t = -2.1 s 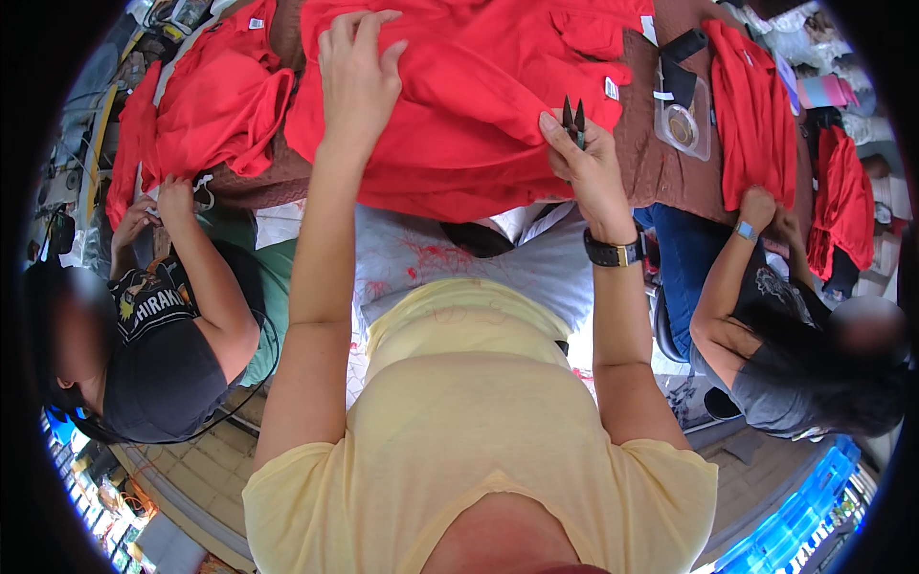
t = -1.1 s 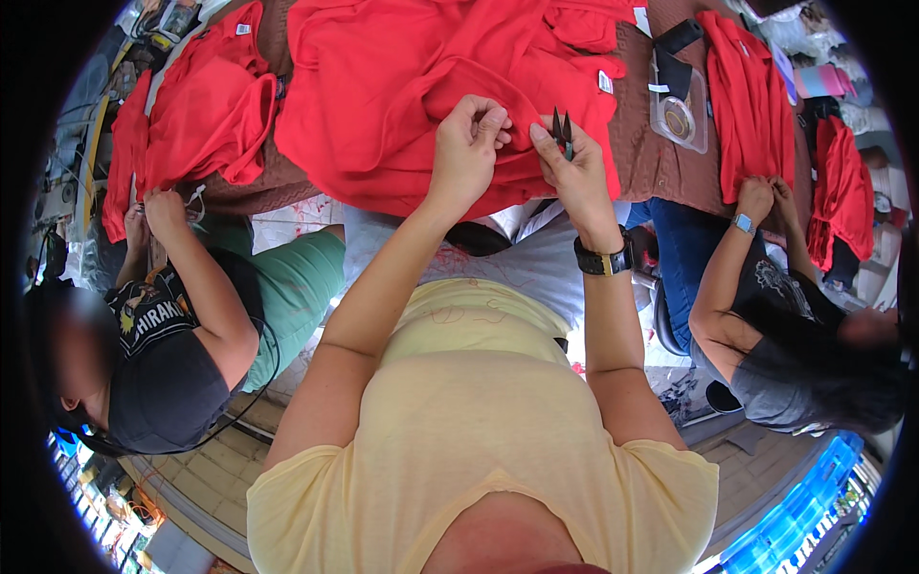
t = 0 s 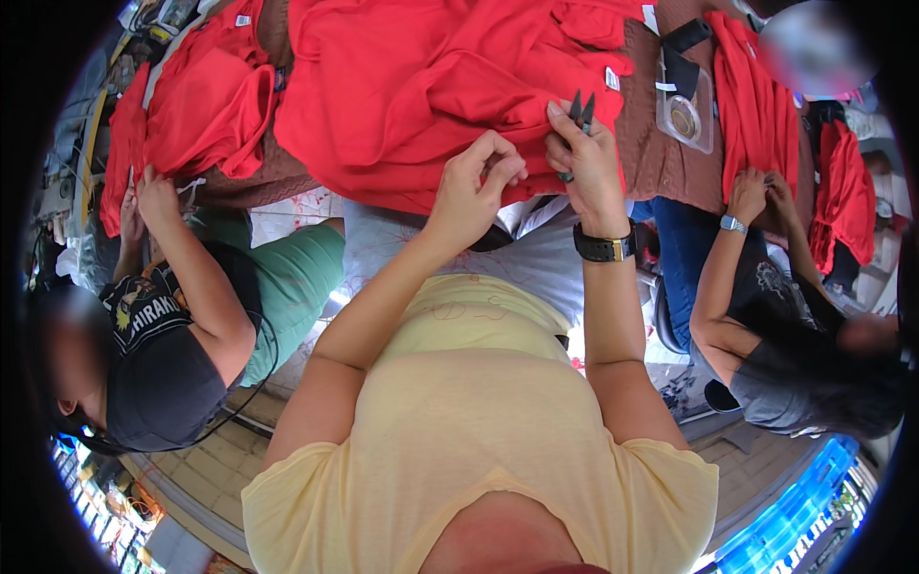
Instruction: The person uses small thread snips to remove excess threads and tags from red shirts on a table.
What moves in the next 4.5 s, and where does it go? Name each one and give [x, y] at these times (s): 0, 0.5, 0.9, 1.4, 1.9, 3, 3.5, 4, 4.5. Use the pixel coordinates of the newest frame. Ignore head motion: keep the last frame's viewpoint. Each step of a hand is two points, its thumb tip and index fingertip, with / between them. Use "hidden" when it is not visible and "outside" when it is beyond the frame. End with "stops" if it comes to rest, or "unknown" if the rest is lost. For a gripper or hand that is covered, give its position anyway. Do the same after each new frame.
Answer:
black thread snips: [582, 118] [592, 122] [591, 126] [624, 131] [612, 133] [563, 81] [528, 87] [500, 94] [477, 100]
red long-sleeve shirt: [457, 89] [456, 93] [452, 95] [459, 75] [446, 77] [433, 69] [426, 53] [431, 87] [439, 95]
left hand: [520, 166]/[512, 168] [488, 273]/[486, 266] [421, 159]/[399, 150] [328, 91]/[349, 69] [299, 65]/[279, 42] [335, 32]/outside [260, 75]/[252, 52] [351, 147]/[350, 126] [418, 103]/[412, 101]
right hand: [553, 106]/[544, 104] [564, 113]/[560, 109] [562, 117]/[557, 113] [583, 121]/[596, 116] [596, 134]/[602, 113] [494, 81]/[539, 35] outside [560, 93]/[570, 59] [459, 106]/[470, 80]

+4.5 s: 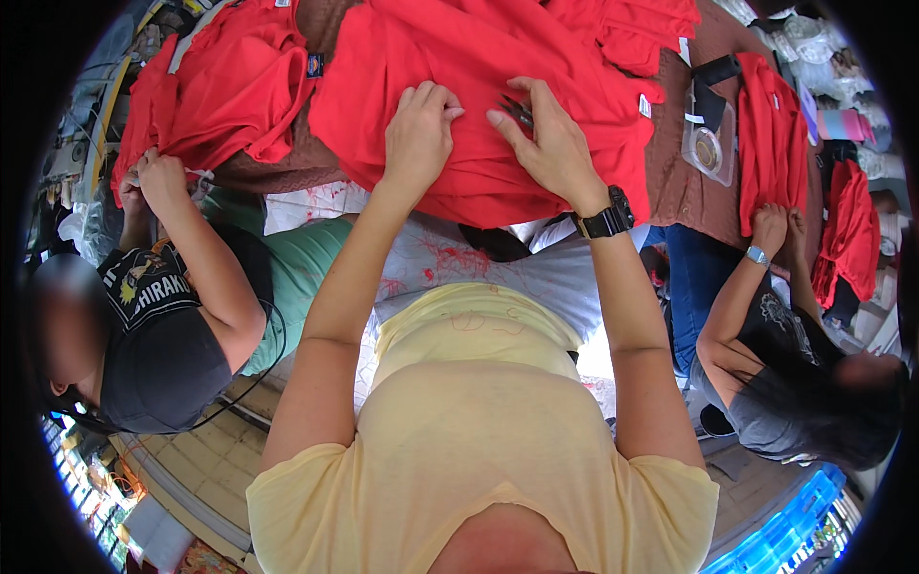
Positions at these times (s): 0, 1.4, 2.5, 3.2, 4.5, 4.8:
black thread snips: [518, 113] [507, 119] [506, 125] [491, 128] [512, 147] [533, 97]
red long-sleeve shirt: [481, 103] [476, 107] [475, 107] [473, 106] [469, 108] [466, 116]
left hand: [457, 109]/[452, 106] [462, 118]/[454, 117] [456, 122]/[450, 123] [459, 119]/[451, 121] [398, 162]/[396, 143] [375, 112]/[369, 110]
right hand: [500, 117]/[514, 93] [491, 118]/[499, 109] [489, 127]/[496, 118] [483, 128]/[486, 119] [521, 156]/[508, 137] [545, 107]/[529, 87]

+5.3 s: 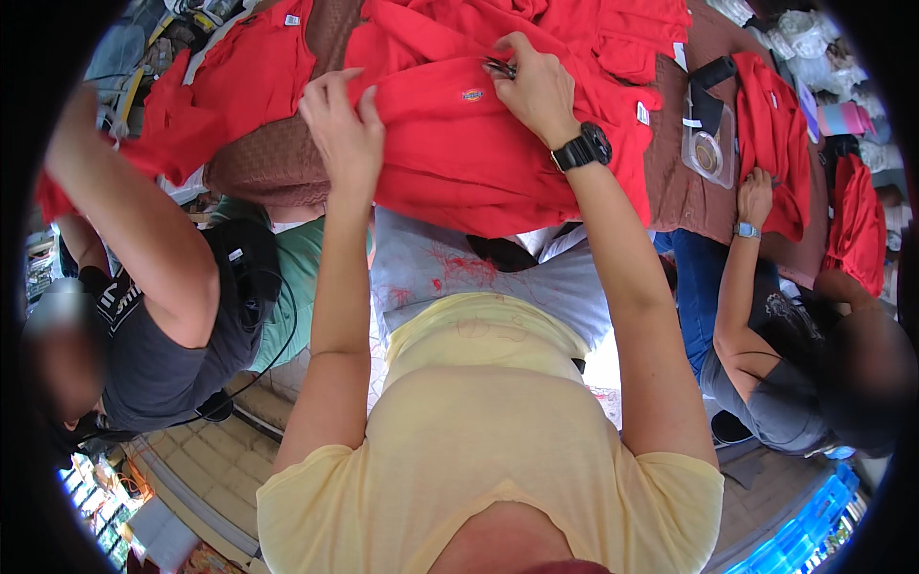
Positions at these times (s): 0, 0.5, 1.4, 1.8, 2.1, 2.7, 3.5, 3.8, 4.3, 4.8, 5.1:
black thread snips: [503, 67] [492, 95] [509, 99] [510, 96] [511, 97] [509, 100] [489, 104] [502, 102] [474, 107] [464, 113] [473, 106]
left hand: [376, 85]/[366, 73] [446, 88]/[439, 85] [463, 119]/[447, 114] [442, 107]/[435, 109] [454, 113]/[444, 112] [434, 108]/[434, 111] [434, 102]/[435, 106] [449, 103]/[438, 108] [441, 100]/[440, 106] stops
right hand: [497, 68]/[503, 56] [477, 101]/[487, 83] [484, 92]/[492, 88] [485, 90]/[487, 88] [485, 90]/[488, 88] [481, 95]/[484, 90] [479, 111]/[485, 98] [480, 106]/[489, 96] [478, 118]/[474, 105] [469, 117]/[469, 109] [470, 108]/[475, 98]

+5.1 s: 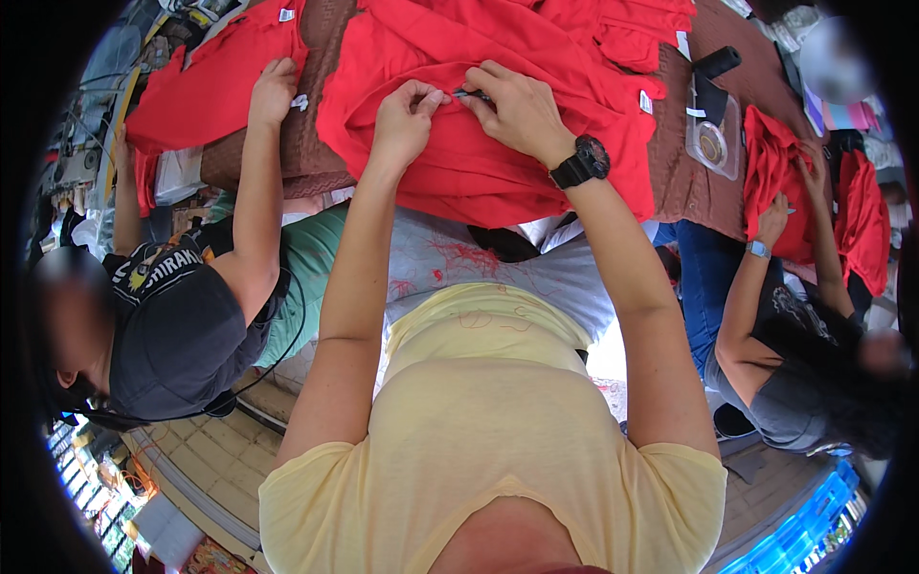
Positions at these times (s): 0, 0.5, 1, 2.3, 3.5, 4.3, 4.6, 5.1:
black thread snips: [472, 95] [460, 95] [481, 86] [621, 119] [570, 96] [665, 117] [647, 125] [595, 18]
red long-sleeve shirt: [468, 121] [468, 121] [469, 118] [485, 109] [454, 70] [510, 88] [502, 90] [511, 75]
left hand: [439, 92]/[445, 94] [441, 94]/[447, 97] [444, 118]/[447, 120] [440, 98]/[429, 78] [290, 175]/[280, 139] [410, 66]/[407, 18] [419, 44]/[431, 12] outside
right hand: [470, 97]/[475, 87] [467, 100]/[469, 93] [477, 96]/[482, 78] [587, 105]/[605, 98] [544, 99]/[564, 88] [636, 100]/[654, 105] [620, 105]/[636, 104] [571, 9]/[572, 9]

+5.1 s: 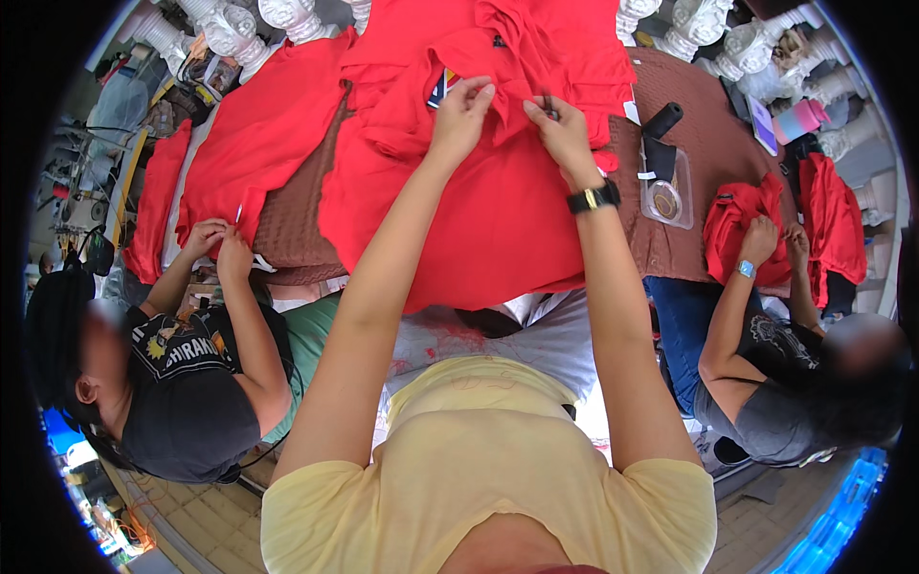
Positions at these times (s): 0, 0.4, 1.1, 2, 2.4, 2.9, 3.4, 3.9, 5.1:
black thread snips: [549, 108] [570, 198] [546, 272] [550, 206] [570, 189] [477, 100] [470, 34] hidden hidden
red long-sleeve shirt: [481, 172] [479, 190] [485, 191] [489, 191] [478, 177] [460, 180] [452, 178] [404, 150] [454, 85]
left hand: [494, 93]/[486, 80] [490, 198]/[476, 151] [471, 205]/[471, 155] [421, 174]/[404, 107] [369, 63]/[338, 7] [370, 146]/[365, 120] [371, 158]/[358, 147] [385, 152]/[376, 127] [174, 32]/[179, 32]
right hand: [527, 104]/[529, 102] [543, 192]/[540, 186] [516, 265]/[520, 258] [515, 201]/[519, 193] [537, 180]/[549, 172] [456, 143]/[462, 128] [435, 62]/[449, 43] outside outside

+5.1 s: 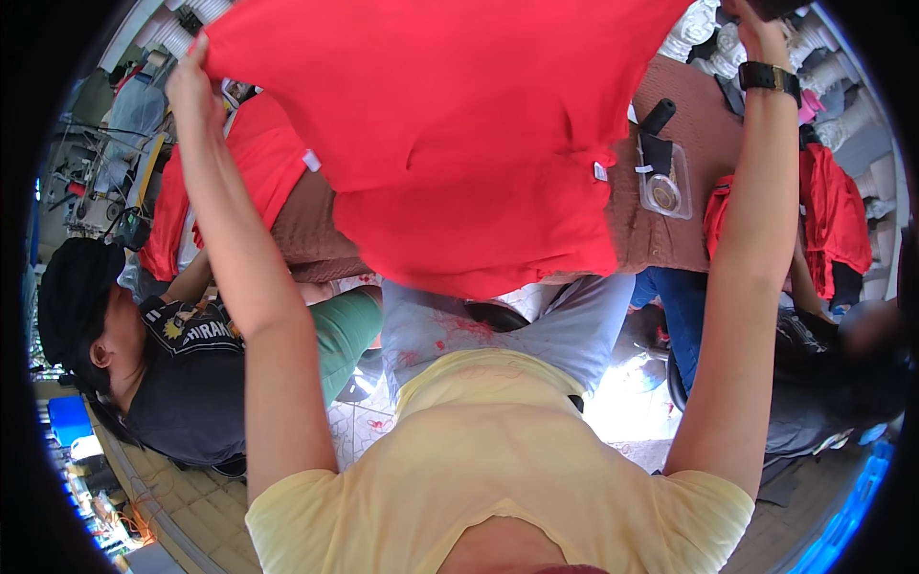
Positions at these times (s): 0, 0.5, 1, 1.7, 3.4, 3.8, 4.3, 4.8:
black thread snips: hidden hidden hidden [629, 105] [606, 157] [536, 270] [568, 262] [612, 232]
red long-sleeve shirt: [452, 79] [452, 33] [459, 87] [506, 119] stops
red shirt with black label: [474, 237] [474, 237] [474, 237] [474, 237] [474, 237] [483, 208] stops

